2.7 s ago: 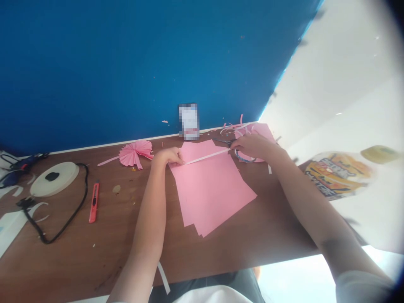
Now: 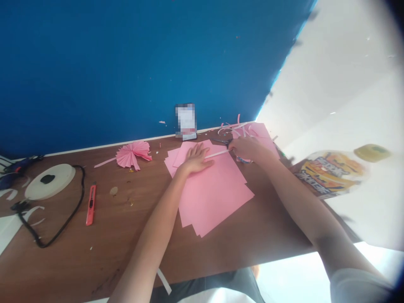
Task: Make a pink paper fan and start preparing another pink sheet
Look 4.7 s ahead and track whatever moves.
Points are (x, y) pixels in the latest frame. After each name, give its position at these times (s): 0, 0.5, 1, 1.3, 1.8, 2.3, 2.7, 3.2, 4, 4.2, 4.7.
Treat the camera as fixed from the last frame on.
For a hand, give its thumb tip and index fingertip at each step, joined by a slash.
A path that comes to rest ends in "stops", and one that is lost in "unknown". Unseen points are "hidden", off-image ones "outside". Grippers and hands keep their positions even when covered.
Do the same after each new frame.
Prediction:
pink paper sheet: (205, 180) (205, 180) (205, 180) (205, 180) (205, 180) (205, 180) (205, 180) (202, 174) (203, 178) (198, 180) (193, 176)
roll of double-sided tape: (243, 157) (242, 156) (241, 156) (241, 157) (241, 157) (239, 153) (237, 149) (235, 142) (225, 146) (222, 148) (220, 153)
left hand: (214, 161)/(209, 149) (211, 159)/(208, 149) (201, 154)/(206, 150) (206, 155)/(206, 150) (206, 156)/(205, 149) (213, 162)/(214, 152) (216, 160)/(217, 152) (202, 157)/(197, 159) (218, 148)/(218, 152) (215, 151)/(217, 154) (211, 152)/(208, 157)
right hand: (240, 150)/(232, 152) (239, 151)/(231, 151) (240, 152)/(231, 151) (239, 152)/(230, 151) (238, 152)/(231, 152) (235, 150)/(229, 152) (232, 142)/(226, 146) (231, 140)/(223, 138) (227, 140)/(222, 142) (216, 145)/(217, 145) (216, 152)/(214, 156)

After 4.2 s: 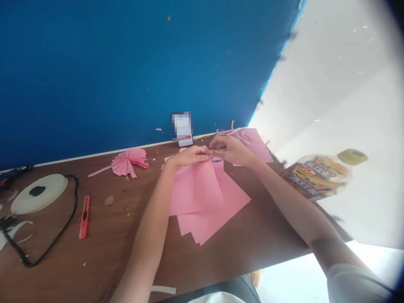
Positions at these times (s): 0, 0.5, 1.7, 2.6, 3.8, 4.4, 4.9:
pink paper sheet: (196, 186) (191, 182) (185, 192) (189, 176) (197, 175) (199, 180) (200, 178)
roll of double-sided tape: (218, 154) (216, 159) (239, 122) (220, 146) (229, 168) stops
left hand: (211, 157)/(214, 160) (208, 158)/(205, 163) (207, 166)/(204, 169) (198, 156)/(203, 150) (185, 159)/(183, 160) (195, 157)/(194, 155) (192, 152)/(190, 153)
right hand: (212, 151)/(213, 151) (212, 158)/(211, 162) (234, 130)/(228, 135) (214, 151)/(214, 149) (216, 154)/(216, 152) (207, 161)/(206, 164) (210, 160)/(207, 162)

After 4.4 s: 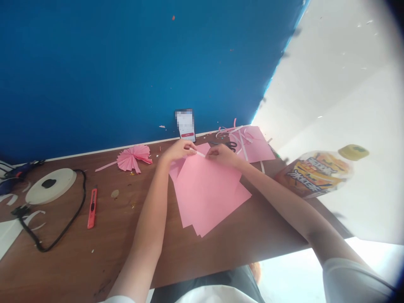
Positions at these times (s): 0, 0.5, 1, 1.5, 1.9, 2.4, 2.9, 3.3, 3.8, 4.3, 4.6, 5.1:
pink paper sheet: (201, 176) (201, 175) (202, 174) (203, 176) (200, 176) (200, 175) (193, 163) (178, 167) (204, 175) (203, 172) (202, 169) (203, 168)
black-handled scissors: (229, 146) (229, 146) (229, 146) (229, 146) (229, 146) (229, 146) (229, 146) (229, 146) (224, 146) (222, 141) (215, 150) (214, 149)
left hand: (197, 153)/(196, 152) (195, 149)/(192, 150) (190, 152)/(189, 153) (196, 156)/(192, 157) (186, 155)/(182, 158) (186, 144)/(194, 146) (195, 142)/(199, 141) (188, 125)/(188, 136) (206, 152)/(206, 152) (205, 147)/(203, 149) (200, 145)/(199, 147) (196, 144)/(197, 147)
right hand: (209, 157)/(208, 161) (212, 156)/(209, 158) (213, 159)/(207, 158) (209, 158)/(206, 159) (207, 163)/(212, 166) (210, 159)/(212, 162) (206, 159)/(206, 159) (205, 160)/(202, 161) (231, 146)/(226, 143) (226, 144)/(222, 137) (215, 152)/(213, 146) (213, 154)/(208, 150)

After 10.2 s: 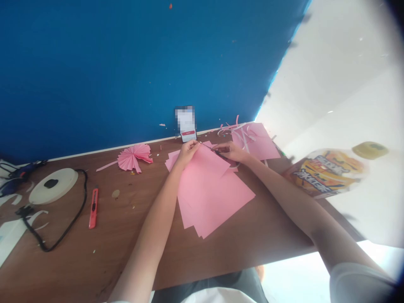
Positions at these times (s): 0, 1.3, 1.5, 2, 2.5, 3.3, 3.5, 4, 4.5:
right hand: (217, 154)/(211, 152) (216, 155)/(211, 151) (216, 155)/(211, 151) (218, 152)/(212, 148) (216, 154)/(211, 150) (216, 156)/(211, 150) (216, 155)/(211, 150) (219, 149)/(214, 143) (217, 153)/(212, 145)

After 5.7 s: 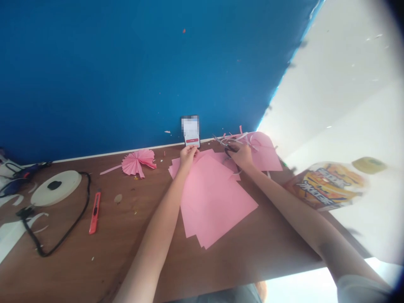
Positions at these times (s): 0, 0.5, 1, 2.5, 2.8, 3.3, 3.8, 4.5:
pink paper sheet: (206, 177) (205, 176) (206, 177) (206, 164) (205, 162) (205, 174) (191, 192) (200, 190)
left hand: (196, 146)/(197, 148) (191, 145)/(191, 146) (196, 147)/(195, 145) (195, 140)/(188, 146) (186, 146)/(179, 148) (183, 166)/(185, 160) (195, 160)/(199, 161) (205, 179)/(209, 164)
right hand: (228, 150)/(227, 144) (229, 153)/(227, 147) (228, 153)/(227, 147) (228, 153)/(223, 149) (226, 154)/(222, 149) (222, 156)/(217, 155) (222, 157)/(218, 157) (222, 160)/(221, 159)

